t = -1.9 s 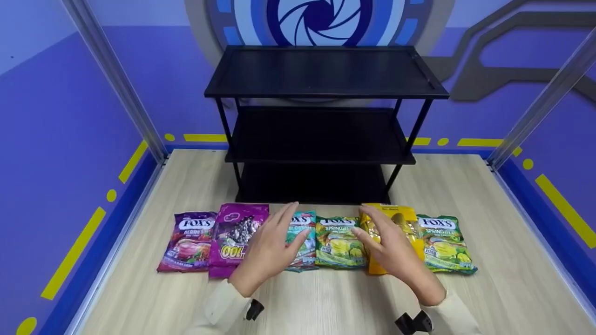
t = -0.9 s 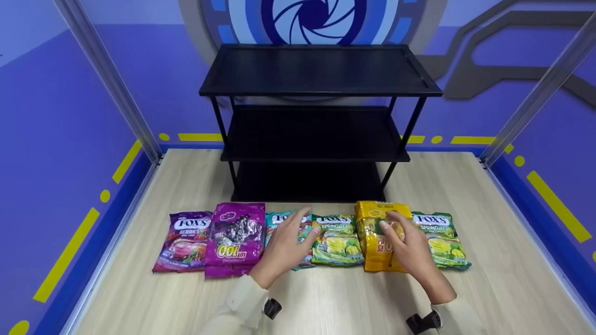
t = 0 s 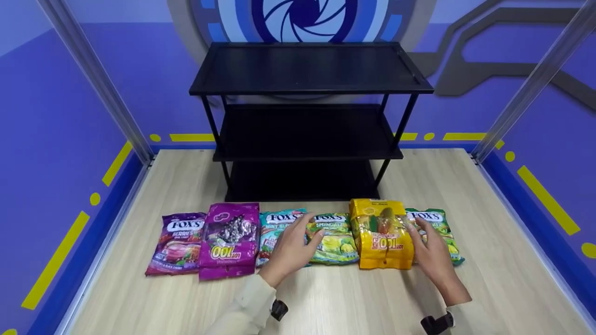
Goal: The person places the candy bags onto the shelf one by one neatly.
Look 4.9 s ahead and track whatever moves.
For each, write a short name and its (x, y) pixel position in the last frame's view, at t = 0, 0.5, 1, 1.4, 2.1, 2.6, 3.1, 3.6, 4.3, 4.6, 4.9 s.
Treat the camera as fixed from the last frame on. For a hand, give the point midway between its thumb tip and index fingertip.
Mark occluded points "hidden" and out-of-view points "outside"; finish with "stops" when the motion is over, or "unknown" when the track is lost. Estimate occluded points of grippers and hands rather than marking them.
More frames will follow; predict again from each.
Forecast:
green Fox's Spring Tea candy bag: (433, 235) (433, 235) (433, 235) (433, 235) (433, 235) (431, 234) (430, 234) (432, 233) (436, 229) (433, 226) (426, 224)
left hand: (325, 225) (326, 226) (326, 228) (328, 230) (333, 232) (333, 233) (333, 234) (333, 234) (343, 235) stops
right hand: (416, 224) (425, 230) (428, 234) (430, 233) (436, 235) (434, 235) (435, 234) (443, 234) (450, 231) (448, 229) (442, 228)

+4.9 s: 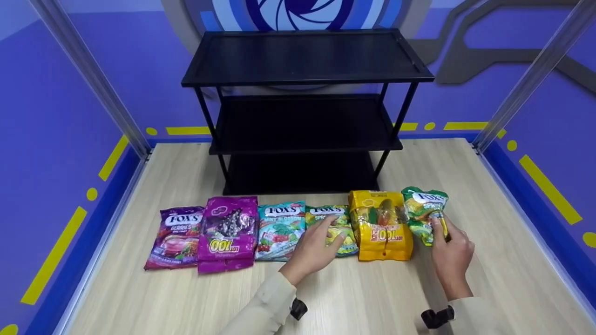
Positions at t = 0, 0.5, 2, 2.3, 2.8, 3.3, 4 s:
green Fox's Spring Tea candy bag: (426, 216) (413, 215) (369, 216) (362, 218) (357, 219) (353, 220) (348, 222)
right hand: (442, 219) (429, 218) (388, 217) (380, 220) (374, 222) (371, 224) (369, 222)

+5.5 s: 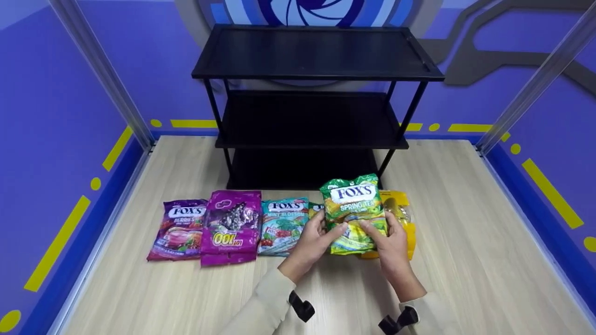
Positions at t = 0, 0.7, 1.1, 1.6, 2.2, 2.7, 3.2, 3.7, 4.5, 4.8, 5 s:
green Fox's Spring Tea candy bag: (354, 214) (354, 206) (347, 202) (336, 191) (330, 182) (325, 171) (321, 157) (316, 142) (305, 118) (300, 111) (298, 108)
left hand: (344, 218) (338, 218) (333, 214) (324, 206) (316, 198) (311, 190) (304, 183) (298, 172) (288, 151) (285, 146) (283, 143)
right hand: (369, 218) (371, 210) (371, 207) (364, 208) (352, 202) (348, 190) (343, 176) (340, 163) (330, 140) (325, 133) (323, 129)

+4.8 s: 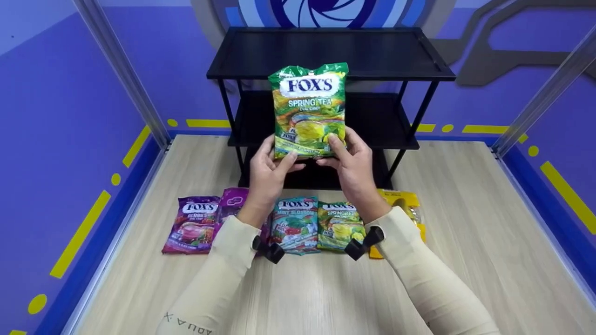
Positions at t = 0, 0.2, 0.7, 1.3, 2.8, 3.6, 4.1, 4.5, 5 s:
green Fox's Spring Tea candy bag: (309, 111) (307, 108) (300, 103) (293, 95) (290, 77) (281, 71) (278, 74) (279, 71) (280, 68)
left hand: (294, 145) (292, 142) (288, 136) (281, 129) (275, 101) (259, 93) (255, 100) (258, 97) (261, 93)
right hand: (334, 132) (332, 129) (326, 123) (326, 120) (319, 121) (310, 115) (305, 114) (303, 111) (303, 104)

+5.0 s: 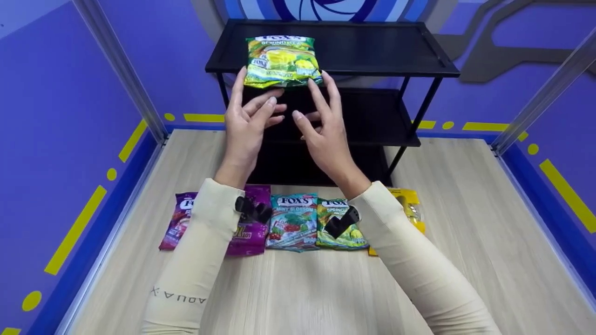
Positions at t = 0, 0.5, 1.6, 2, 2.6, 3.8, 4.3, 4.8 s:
green Fox's Spring Tea candy bag: (282, 61) (282, 57) (279, 52) (280, 47) stops
left hand: (262, 87) (260, 81) (261, 88) (262, 84) (260, 82) (232, 141) (220, 159) (205, 177)
right hand: (305, 99) (304, 93) (301, 87) (302, 83) (303, 79) (328, 131) (340, 154) (342, 169)

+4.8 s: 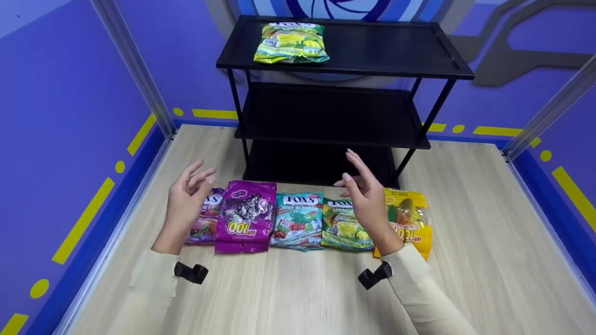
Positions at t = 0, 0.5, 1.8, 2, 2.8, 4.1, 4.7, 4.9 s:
purple Fox's Berries candy bag: (203, 218) (203, 218) (203, 218) (203, 218) (196, 216) (196, 210) (201, 200) (207, 198)
left hand: (212, 173) (208, 187) (212, 211) (212, 212) (211, 213) (202, 208) (202, 200) (208, 198)
right hand: (350, 169) (345, 181) (336, 204) (336, 205) (334, 211) stops

